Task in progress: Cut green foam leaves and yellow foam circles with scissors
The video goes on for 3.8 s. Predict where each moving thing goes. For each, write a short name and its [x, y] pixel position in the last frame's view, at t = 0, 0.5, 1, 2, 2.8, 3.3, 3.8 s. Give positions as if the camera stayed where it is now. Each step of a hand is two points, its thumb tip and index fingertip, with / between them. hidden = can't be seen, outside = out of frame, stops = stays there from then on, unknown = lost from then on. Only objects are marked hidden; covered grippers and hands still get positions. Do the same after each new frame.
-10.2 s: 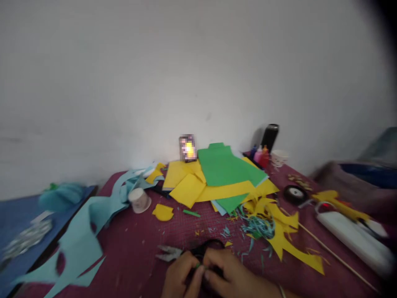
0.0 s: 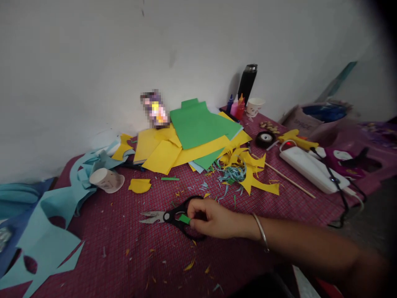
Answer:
small green foam strip: [185, 219] [186, 218] [190, 202] [178, 204] [178, 213] stops
right hand: [193, 224]/[194, 223] [190, 225]/[195, 224] [190, 211]/[195, 208] [181, 207]/[183, 208] [181, 220]/[184, 220] stops

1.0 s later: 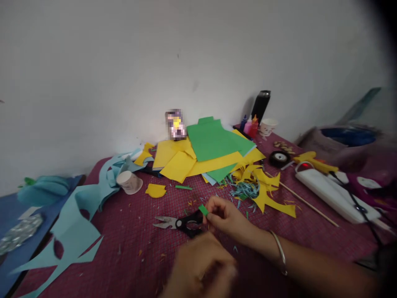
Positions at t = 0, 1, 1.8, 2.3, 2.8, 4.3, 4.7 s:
small green foam strip: [204, 211] [193, 211] [192, 220] [191, 221] [192, 222] stops
left hand: [217, 256]/[224, 265] [188, 217]/[191, 215] [190, 222]/[191, 227] [195, 223]/[193, 231] [192, 222]/[193, 234] [190, 224]/[189, 232] [190, 224]/[190, 233]
right hand: [204, 220]/[209, 218] [197, 213]/[197, 216] [195, 228]/[198, 229] [194, 228]/[198, 229] [195, 230]/[198, 230] [196, 233]/[199, 232] [197, 233]/[199, 231]

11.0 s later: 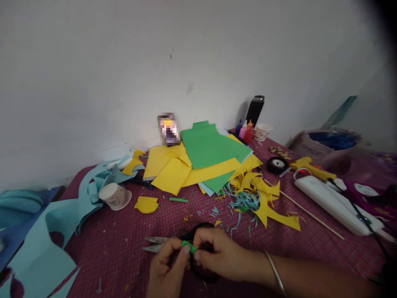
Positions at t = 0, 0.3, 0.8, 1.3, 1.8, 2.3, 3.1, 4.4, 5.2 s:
left hand: [188, 245]/[188, 259] [189, 246]/[187, 260] [190, 246]/[188, 258] [189, 246]/[188, 260] [189, 245]/[188, 258] [188, 245]/[187, 258] [173, 238]/[184, 252] [185, 244]/[187, 253] [185, 244]/[188, 249]

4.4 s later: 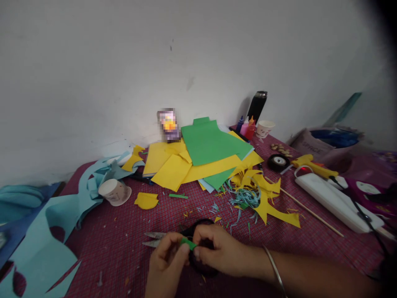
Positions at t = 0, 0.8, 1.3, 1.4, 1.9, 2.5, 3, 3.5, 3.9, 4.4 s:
left hand: [184, 240]/[186, 248] [184, 240]/[187, 244] [176, 235]/[184, 254] [175, 237]/[186, 249] [189, 244]/[188, 254] [188, 242]/[187, 254] [188, 242]/[188, 256] [191, 245]/[189, 258] [183, 240]/[187, 258] [172, 238]/[184, 250]

